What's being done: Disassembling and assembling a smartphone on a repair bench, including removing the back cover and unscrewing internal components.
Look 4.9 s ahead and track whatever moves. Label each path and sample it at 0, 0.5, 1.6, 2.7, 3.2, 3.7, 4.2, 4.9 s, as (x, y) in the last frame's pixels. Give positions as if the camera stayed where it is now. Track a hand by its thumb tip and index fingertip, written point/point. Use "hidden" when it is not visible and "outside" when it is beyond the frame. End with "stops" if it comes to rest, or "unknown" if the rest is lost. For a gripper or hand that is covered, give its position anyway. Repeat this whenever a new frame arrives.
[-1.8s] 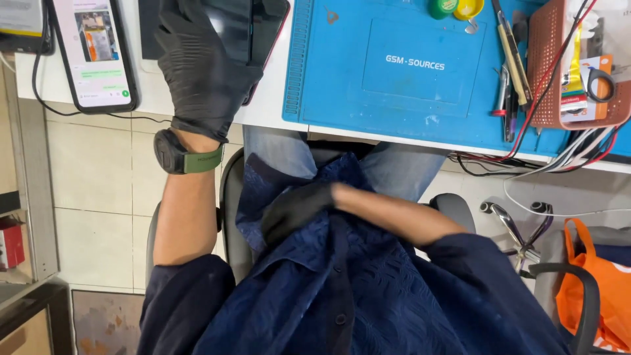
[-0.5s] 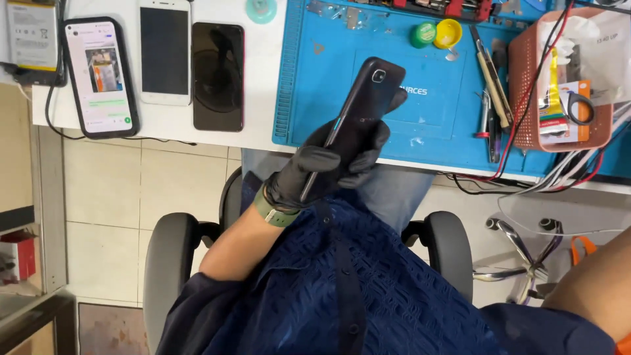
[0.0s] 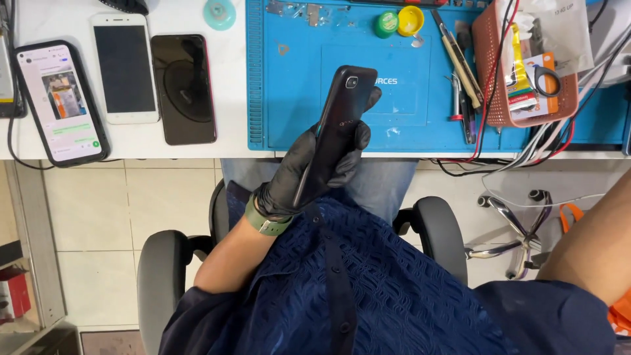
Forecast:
black Oppo smartphone: (337, 130) (334, 135) (380, 137) (340, 146) (370, 189) (373, 193) (320, 139) (322, 136)
left hand: (318, 137)/(370, 105) (315, 131)/(368, 100) (389, 162)/(364, 87) (349, 206)/(354, 99) (373, 253)/(379, 147) (368, 262)/(380, 151) (325, 187)/(302, 93) (343, 163)/(300, 97)

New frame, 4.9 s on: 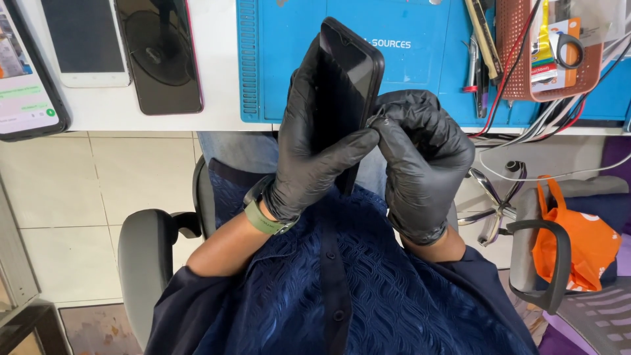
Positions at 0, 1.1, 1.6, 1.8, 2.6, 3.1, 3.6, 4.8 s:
black Oppo smartphone: (347, 97) (297, 126) (317, 109) (333, 122) (298, 122) (307, 94) (293, 103) (304, 115)
left hand: (370, 130)/(320, 46) (271, 109)/(331, 79) (343, 137)/(336, 85) (348, 167)/(332, 99) (297, 104)/(226, 13) (280, 88)/(252, 20) (280, 89)/(254, 20) (342, 127)/(244, 70)

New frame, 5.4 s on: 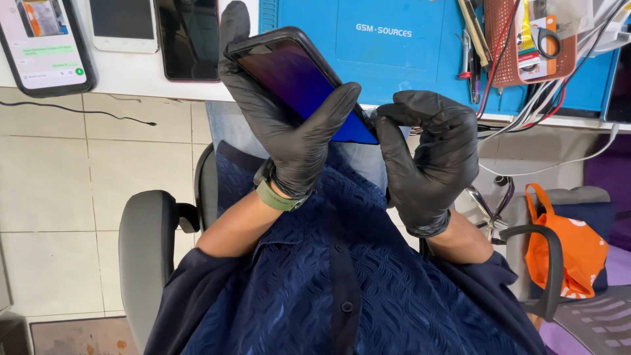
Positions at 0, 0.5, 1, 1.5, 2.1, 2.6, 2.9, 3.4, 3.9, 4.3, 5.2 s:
black Oppo smartphone: (301, 89) (305, 88) (305, 88) (304, 90) (308, 82) (291, 74) (332, 89) (355, 109) (353, 76) (343, 63) (262, 77)
left hand: (307, 104)/(342, 87) (291, 99)/(346, 88) (299, 100)/(346, 87) (319, 107)/(348, 89) (330, 79)/(252, 26) (317, 58)/(236, 4) (332, 63)/(295, 10) (351, 76)/(347, 31) (327, 81)/(322, 67) (324, 86)/(284, 3) (279, 69)/(188, 29)
right hand: (385, 117)/(414, 106) (382, 114)/(412, 105) (379, 114)/(409, 100) (370, 114)/(406, 92) (359, 109)/(352, 77) (351, 123)/(349, 83) (386, 62)/(389, 20) (367, 70)/(363, 46) (389, 78)/(402, 62) (380, 67)/(381, 44) outside

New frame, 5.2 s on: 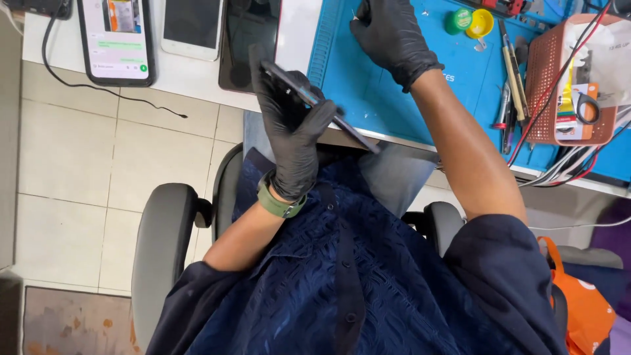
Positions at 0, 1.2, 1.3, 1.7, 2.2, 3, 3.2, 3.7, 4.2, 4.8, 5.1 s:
black Oppo smartphone: (317, 106) (330, 123) (330, 123) (318, 117) (243, 90) (275, 151) (261, 159) (240, 146) (310, 39) (346, 4) (292, 69)
metal SIM ejector pin: (355, 18) (361, 100) (361, 99) (357, 98) (357, 27) (358, 20) stops
small SIM card tray: hidden hidden hidden hidden hidden hidden hidden hidden hidden outside (363, 16)
left hand: (336, 101)/(260, 52) (338, 106)/(293, 48) (339, 105)/(293, 49) (339, 107)/(271, 47) (249, 64)/(144, 39) (293, 151)/(220, 119) (276, 165)/(215, 134) (255, 148)/(183, 118) (328, 53)/outside (381, 7)/outside (307, 33)/outside
right hand: (359, 17)/(365, 22) (364, 99)/(383, 86) (362, 101)/(383, 86) (353, 99)/(365, 78) (353, 9)/(355, 14) (307, 136)/(304, 130) (287, 152)/(289, 144) (275, 140)/(272, 123) (352, 39)/(352, 38) (406, 4)/(416, 11) (375, 9)/(373, 10)

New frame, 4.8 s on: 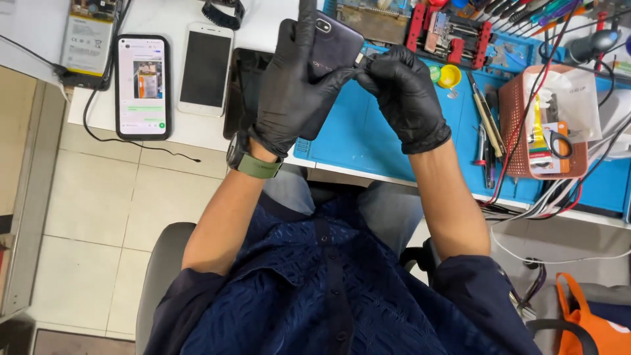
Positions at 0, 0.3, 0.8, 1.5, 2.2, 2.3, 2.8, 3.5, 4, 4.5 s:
black Oppo smartphone: (323, 69) (282, 121) (302, 156) (221, 121) (296, 122) (296, 122) (312, 113) (367, 121) (345, 121) (332, 123)
small SIM card tray: (360, 59) (344, 75) (327, 97) stops
left hand: (354, 69)/outside (291, 93)/(271, 63) (311, 123)/(325, 102) (220, 123)/(177, 86) (337, 115)/(268, 74) (336, 115)/(267, 74) (350, 122)/(270, 79) (206, 85)/(179, 69) unknown
right hand: (374, 66)/(383, 71) (353, 69)/(351, 70) (336, 125)/(323, 86) (278, 162)/(266, 129) (334, 169)/(318, 154) (338, 167)/(322, 156) (341, 169)/(334, 158) (372, 167)/(368, 152) (351, 166)/(350, 161) (342, 169)/(334, 149)

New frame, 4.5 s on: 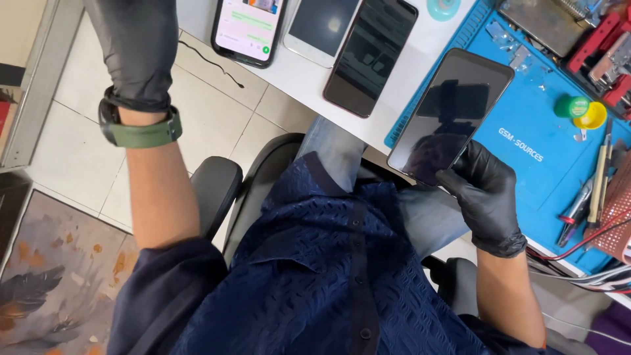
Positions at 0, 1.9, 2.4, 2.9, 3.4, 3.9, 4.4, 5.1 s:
black Oppo smartphone: (451, 118) (475, 174) (451, 174) (447, 168) (444, 167) (446, 166) (449, 169) (458, 168)
beige-handled blade tool: (599, 182) hidden (543, 215) (530, 212) (532, 216) (542, 210) (552, 191) (554, 199)
left hand: outside (454, 164)/(449, 145) (437, 169)/(438, 154) (438, 167)/(439, 154) (436, 163)/(439, 153) (434, 161)/(440, 151) (422, 150)/(448, 155) (438, 146)/(458, 157)
right hand: (436, 174)/(438, 149) outside (482, 174)/(474, 155) (459, 169)/(465, 157) (464, 165)/(463, 155) (462, 163)/(465, 161) (463, 164)/(460, 165) (471, 163)/(468, 161)

